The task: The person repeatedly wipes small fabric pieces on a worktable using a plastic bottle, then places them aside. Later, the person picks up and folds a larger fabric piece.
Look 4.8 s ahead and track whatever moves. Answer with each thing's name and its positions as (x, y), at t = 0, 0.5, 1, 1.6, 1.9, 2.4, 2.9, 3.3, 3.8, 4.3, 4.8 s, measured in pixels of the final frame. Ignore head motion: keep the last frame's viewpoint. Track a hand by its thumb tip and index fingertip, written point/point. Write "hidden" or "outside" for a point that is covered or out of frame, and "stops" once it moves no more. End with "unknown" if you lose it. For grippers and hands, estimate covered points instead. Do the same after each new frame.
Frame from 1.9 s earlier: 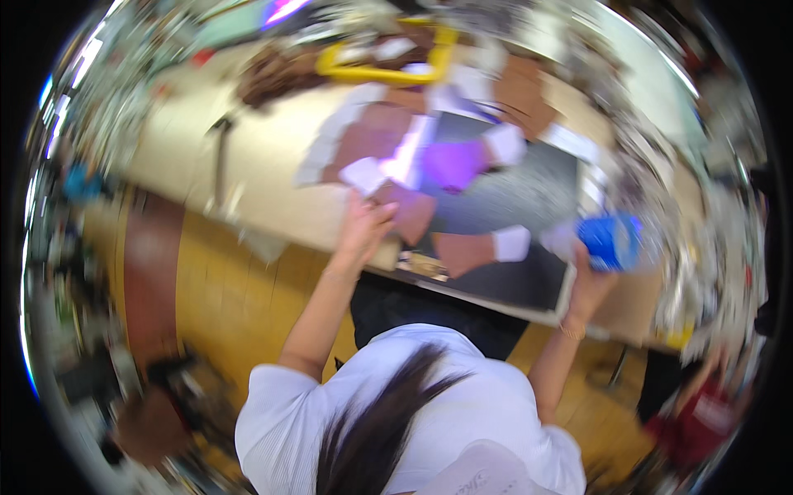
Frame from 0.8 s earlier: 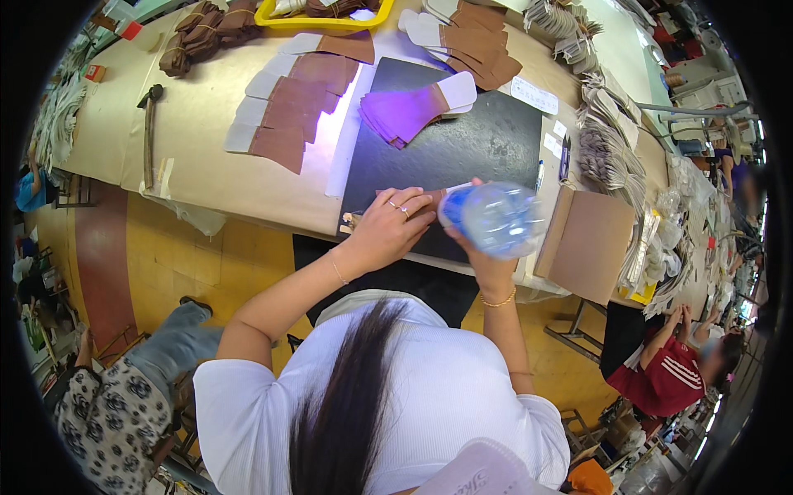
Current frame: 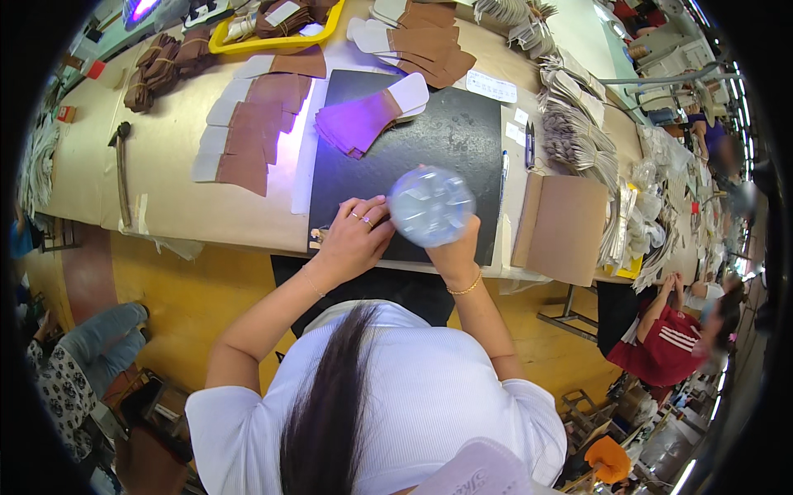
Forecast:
clear plastic bottle with blue label: (431, 207) (432, 189) (512, 187) (540, 185) (541, 190) (541, 188) (498, 195) (528, 178) (440, 177) (492, 128) (504, 131)
brown and white fabric piece: (399, 213) (402, 218) (408, 207) (287, 113) (278, 76) stops
brown and white fabric piece: (372, 113) (372, 113) (372, 113) (372, 113) (372, 113) (404, 128) (393, 185) (395, 185) (361, 185) (396, 185) (412, 181)
stack of brown and white fabric pieces: (370, 116) (370, 116) (370, 116) (370, 116) (370, 116) (401, 131) (389, 189) stops
left hand: (387, 234)/(396, 221) (398, 227)/(397, 215) (397, 209)/(403, 187) (282, 112)/(271, 95) (255, 80)/(211, 80) (403, 120)/(399, 118) (397, 217)/(404, 196) (395, 222)/(407, 200) (395, 224)/(407, 202) (398, 224)/(407, 202) (414, 192)/(411, 169)
right hand: (414, 209)/(438, 183) (419, 203)/(443, 163) (471, 191)/(508, 173) (510, 185)/(529, 175) (510, 189)/(534, 177) (506, 189)/(537, 170) (440, 203)/(474, 167) (468, 179)/(497, 157) (433, 178)/(451, 156) (450, 151)/(488, 130) (463, 152)/(493, 143)

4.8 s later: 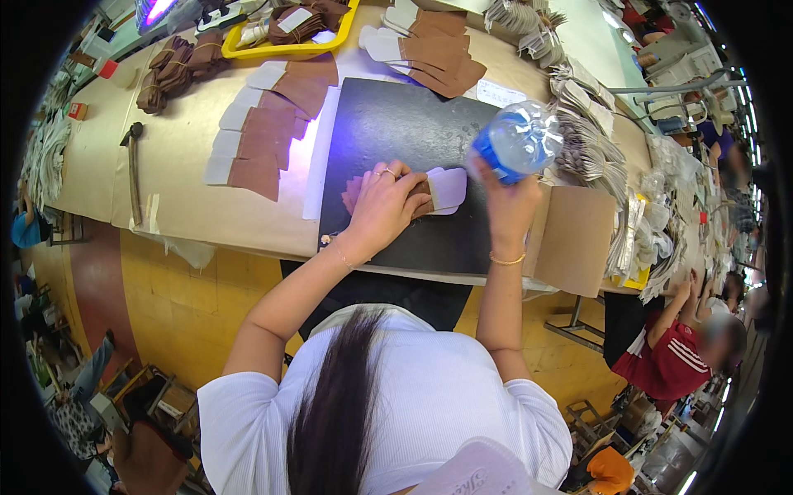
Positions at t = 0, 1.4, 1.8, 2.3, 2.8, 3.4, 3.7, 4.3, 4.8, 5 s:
clear plastic bottle with blue label: (514, 142) (555, 185) (498, 203) (540, 175) (525, 169) (506, 221) (549, 198) (550, 196) (564, 200) (564, 196)
brown and white fabric piece: (423, 191) (285, 83) stops
brown and white fabric piece: hidden (406, 198) (412, 198) (415, 198) (417, 195) (421, 198) (431, 194) (421, 202) (309, 145) (260, 130)
left hand: (424, 201)/(422, 178) (303, 126)/(269, 107) (398, 207)/(402, 187) (406, 212)/(407, 184) (417, 207)/(415, 180) (417, 201)/(421, 178) (434, 207)/(432, 188) (412, 190)/(418, 177) (301, 147)/(276, 126) (259, 137)/(224, 129)
right hand: (473, 163)/(503, 154) (509, 187)/(543, 171) (457, 213)/(483, 182) (482, 186)/(504, 168) (472, 178)/(498, 164) (464, 216)/(497, 184) (500, 195)/(540, 171) (512, 197)/(543, 179) (537, 200)/(558, 188) (535, 197)/(557, 183)

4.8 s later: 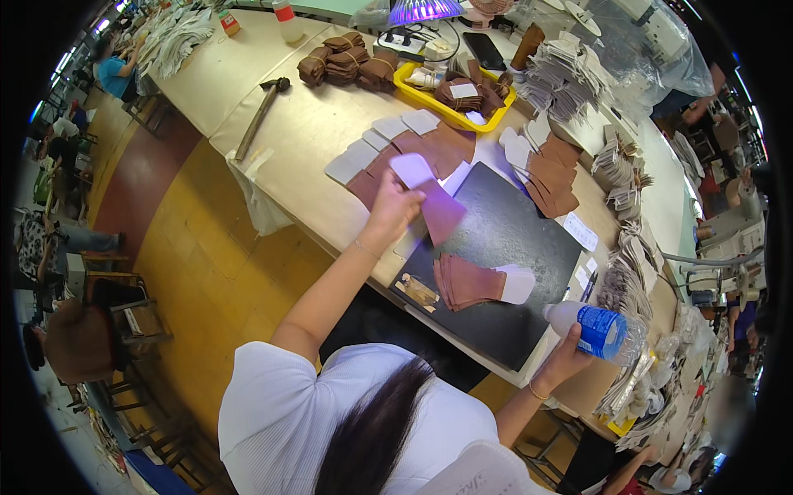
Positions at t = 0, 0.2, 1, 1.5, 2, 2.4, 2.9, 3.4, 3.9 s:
clear plastic bottle with blue label: (595, 330) (596, 327) (528, 319) (568, 309) (591, 301) (604, 310) (602, 325) (619, 339) (608, 332)
brown and white fabric piece: (428, 196) (392, 159) (379, 159) (379, 159) (379, 159) (379, 159) (379, 159) (379, 159) hidden
brown and white fabric piece: (488, 283) (488, 283) (490, 279) (491, 283) (490, 285) (491, 287) (496, 290) (426, 198) (367, 179)
left hand: (421, 193)/(408, 164) (388, 164)/(362, 138) (473, 302)/(493, 286) (471, 302)/(492, 287) (470, 303)/(490, 288) (476, 306)/(492, 289) (495, 294)/(503, 283) (418, 199)/(411, 173) (377, 178)/(351, 149)
right hand: (575, 322)/(593, 319) (575, 318)/(595, 315) (506, 309)/(541, 288) (529, 301)/(557, 290) (552, 287)/(572, 286) (572, 295)/(595, 299) (582, 313)/(598, 315) (600, 324)/(615, 328) (585, 320)/(606, 323)

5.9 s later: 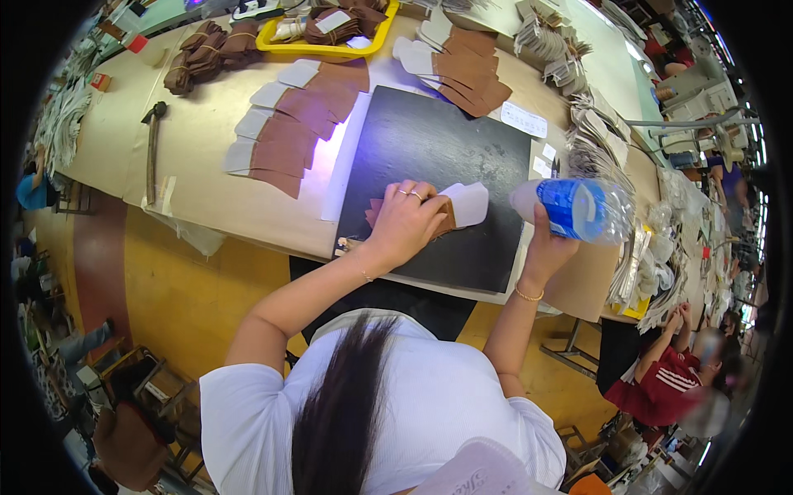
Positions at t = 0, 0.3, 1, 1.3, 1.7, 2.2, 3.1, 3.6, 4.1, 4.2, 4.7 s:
clear plastic bottle with blue label: (572, 208) (585, 214) (591, 226) (560, 209) (536, 207) (549, 186) (577, 212) (583, 201) (560, 201) (528, 203) (517, 207)
brown and white fabric piece: (446, 210) (450, 211) (306, 102) (294, 104) (294, 104) (294, 104) (294, 104) hidden hidden hidden hidden
brown and white fabric piece: hidden hidden (432, 212) (441, 207) (434, 205) (435, 205) (444, 205) (337, 125) (293, 101) stops
left hand: (441, 215)/(444, 198) (448, 213)/(453, 203) (297, 83)/(238, 74) (423, 213)/(429, 187) (422, 239)/(436, 221) (425, 238)/(439, 220) (440, 218)/(443, 205) (332, 128)/(288, 94) (366, 168)/(348, 132) (415, 227)/(423, 196) (419, 248)/(432, 224)
right hand: (535, 200)/(564, 192) (554, 206)/(582, 201) (562, 218)/(585, 212) (517, 205)/(544, 192) (490, 214)/(518, 192) (498, 189)/(514, 180) (542, 202)/(569, 196) (554, 195)/(578, 188) (518, 201)/(546, 189) (477, 214)/(511, 186) (475, 208)/(501, 188)

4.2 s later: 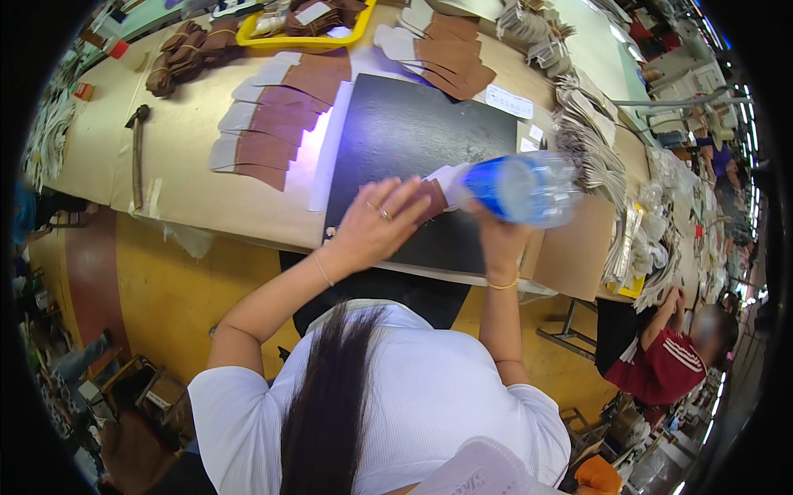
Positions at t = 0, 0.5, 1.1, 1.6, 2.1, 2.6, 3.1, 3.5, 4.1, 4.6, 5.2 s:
clear plastic bottle with blue label: (517, 188) (506, 193) (517, 148) (505, 205) (546, 211) (532, 212) (571, 210) (575, 210) (571, 202) (484, 213) (505, 186)
brown and white fabric piece: (431, 194) (415, 201) (418, 200) (410, 203) (422, 200) (424, 198) (433, 210) (423, 197) (246, 154) stops
left hand: (403, 218)/(410, 186) (409, 239)/(420, 215) (399, 243)/(412, 222) (392, 244)/(405, 224) (420, 224)/(420, 195) (423, 215)/(420, 184) (425, 211)/(426, 202) (420, 199)/(424, 184) (247, 152)/(188, 148) (404, 236)/(412, 213) (400, 240)/(408, 220)
right hand: (465, 202)/(498, 171) (463, 196)/(489, 174) (476, 165)/(498, 155) (456, 205)/(488, 173) (498, 202)/(550, 179) (483, 205)/(519, 181) (533, 198)/(569, 182) (544, 205)/(573, 189) (543, 198)/(566, 183) (444, 214)/(471, 179) (467, 196)/(494, 169)

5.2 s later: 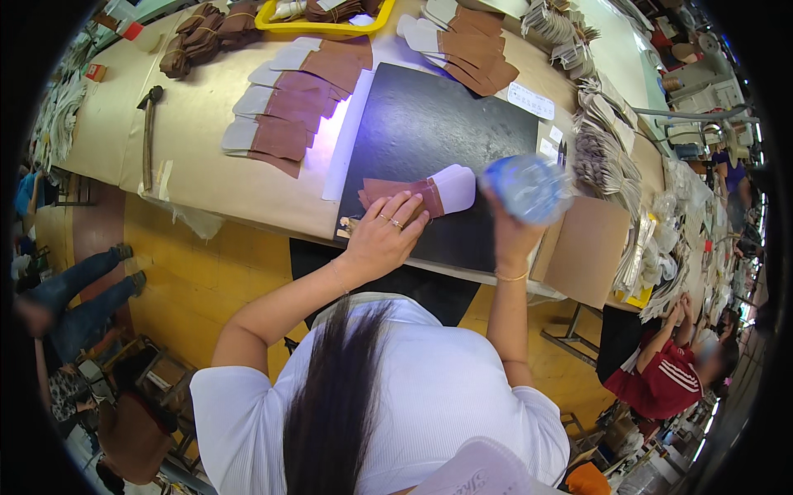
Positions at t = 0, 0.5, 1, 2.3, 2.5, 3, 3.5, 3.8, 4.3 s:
clear plastic bottle with blue label: (525, 188) (542, 173) (493, 242) (591, 231) (591, 231) (586, 226) (472, 215) (517, 191) (467, 164)
brown and white fabric piece: (425, 196) (427, 195) (426, 193) (439, 192) (414, 164) (308, 94) stops
left hand: (416, 234)/(425, 215) (417, 234)/(423, 216) (416, 233)/(423, 214) (434, 200)/(438, 185) (408, 161)/(412, 137) (292, 89)/(242, 82) (416, 219)/(423, 199) stops
right hand: (486, 195)/(515, 170) (486, 175)/(503, 161) (458, 228)/(495, 191) (555, 219)/(593, 207) (554, 218)/(592, 206) (546, 215)/(586, 200) (447, 210)/(471, 176) (471, 189)/(495, 168) (448, 180)/(471, 157)

